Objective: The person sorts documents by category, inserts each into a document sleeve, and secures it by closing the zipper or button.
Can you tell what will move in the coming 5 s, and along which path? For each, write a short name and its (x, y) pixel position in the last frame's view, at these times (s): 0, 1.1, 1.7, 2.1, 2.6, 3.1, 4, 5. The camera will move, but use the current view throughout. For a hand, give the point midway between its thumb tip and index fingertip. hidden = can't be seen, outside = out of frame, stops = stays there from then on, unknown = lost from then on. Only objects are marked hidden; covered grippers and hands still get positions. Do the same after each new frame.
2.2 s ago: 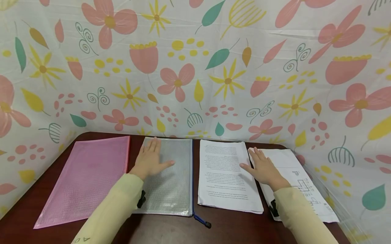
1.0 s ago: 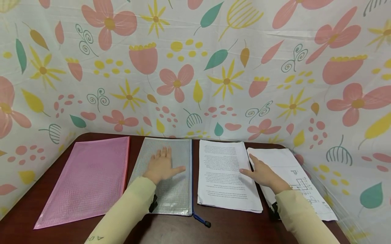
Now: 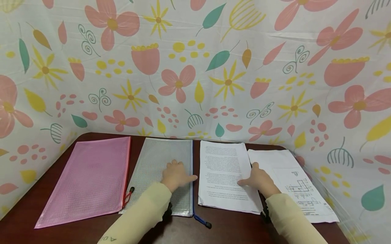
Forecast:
stack of printed text pages: (227, 175) (222, 170) (227, 167) (229, 168) (223, 170) (216, 167) (210, 165) (207, 169)
right hand: (254, 174) (253, 173) (263, 168) (266, 168) (259, 169) (251, 168) (243, 168) (240, 176)

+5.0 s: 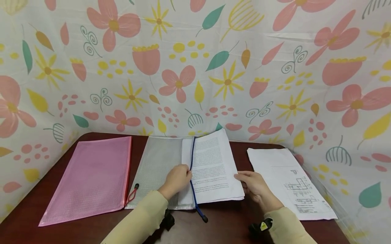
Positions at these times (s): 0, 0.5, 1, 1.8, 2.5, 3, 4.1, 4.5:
clear mesh sleeve with blue zipper: (165, 171) (166, 170) (169, 169) (171, 169) (172, 169) (175, 167) (179, 167) (179, 170)
stack of printed text pages: (208, 168) (205, 166) (200, 165) (192, 166) (190, 166) (187, 165) (179, 167) (179, 169)
left hand: (194, 175) (196, 172) (198, 171) (201, 170) (201, 169) (204, 169) (207, 167) (208, 172)
right hand: (240, 174) (237, 174) (230, 173) (224, 172) (220, 164) (218, 163) (215, 162) (214, 202)

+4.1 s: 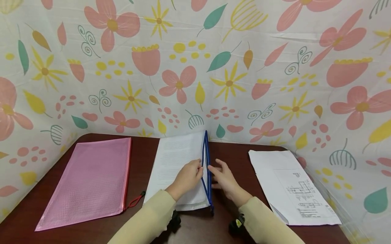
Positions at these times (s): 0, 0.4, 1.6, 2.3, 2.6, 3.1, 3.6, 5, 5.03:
left hand: (208, 170) (209, 175) (212, 194) stops
right hand: (216, 164) (215, 206) (218, 207) (217, 198) (217, 195) (217, 193) (217, 189) (216, 179) (216, 179)

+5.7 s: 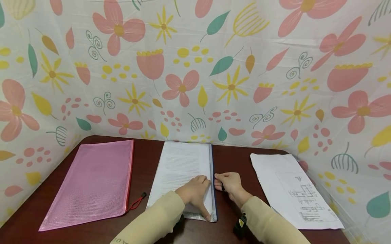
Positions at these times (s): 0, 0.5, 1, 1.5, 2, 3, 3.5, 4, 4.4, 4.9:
right hand: (221, 176) (224, 172) (223, 169) (223, 165) (223, 162) (223, 153) (222, 150) (222, 146) (222, 143) (222, 140)

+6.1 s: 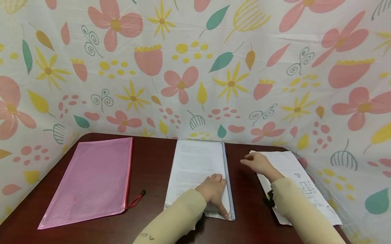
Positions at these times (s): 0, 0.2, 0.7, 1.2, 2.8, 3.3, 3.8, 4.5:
clear mesh sleeve with blue zipper: (200, 176) (204, 178) (213, 181) (228, 210) stops
stack of printed text pages: (199, 174) (202, 176) (211, 180) stops
pink mesh sleeve with red zipper: (93, 179) (93, 179) (93, 179) (93, 179) (117, 175) (141, 171) (154, 171) (169, 172)
papers with technical drawing: (293, 183) (293, 183) (293, 183) (285, 185) (288, 187) (282, 178) (267, 176) (239, 180)
left hand: (233, 199) (238, 201) (248, 198) (208, 173) (151, 169) (169, 171) (181, 171) (196, 171)
right hand: (250, 159) (263, 165) (287, 175) (299, 183) (308, 198) (315, 176) (294, 175) (266, 175)

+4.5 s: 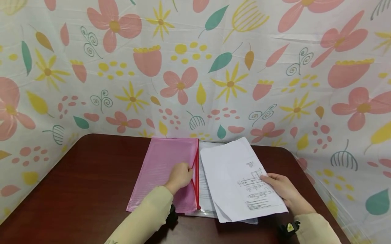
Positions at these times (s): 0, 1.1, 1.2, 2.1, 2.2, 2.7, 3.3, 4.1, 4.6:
papers with technical drawing: (239, 181) (218, 169) (218, 170) (216, 174) (216, 173) (213, 172) (208, 173) (204, 173) (199, 174)
left hand: (195, 172) (200, 173) (201, 172) (200, 179) (199, 178) (198, 175) stops
right hand: (266, 175) (244, 167) (243, 167) (245, 171) (246, 171) (242, 171) (237, 171) (233, 171) (228, 173)

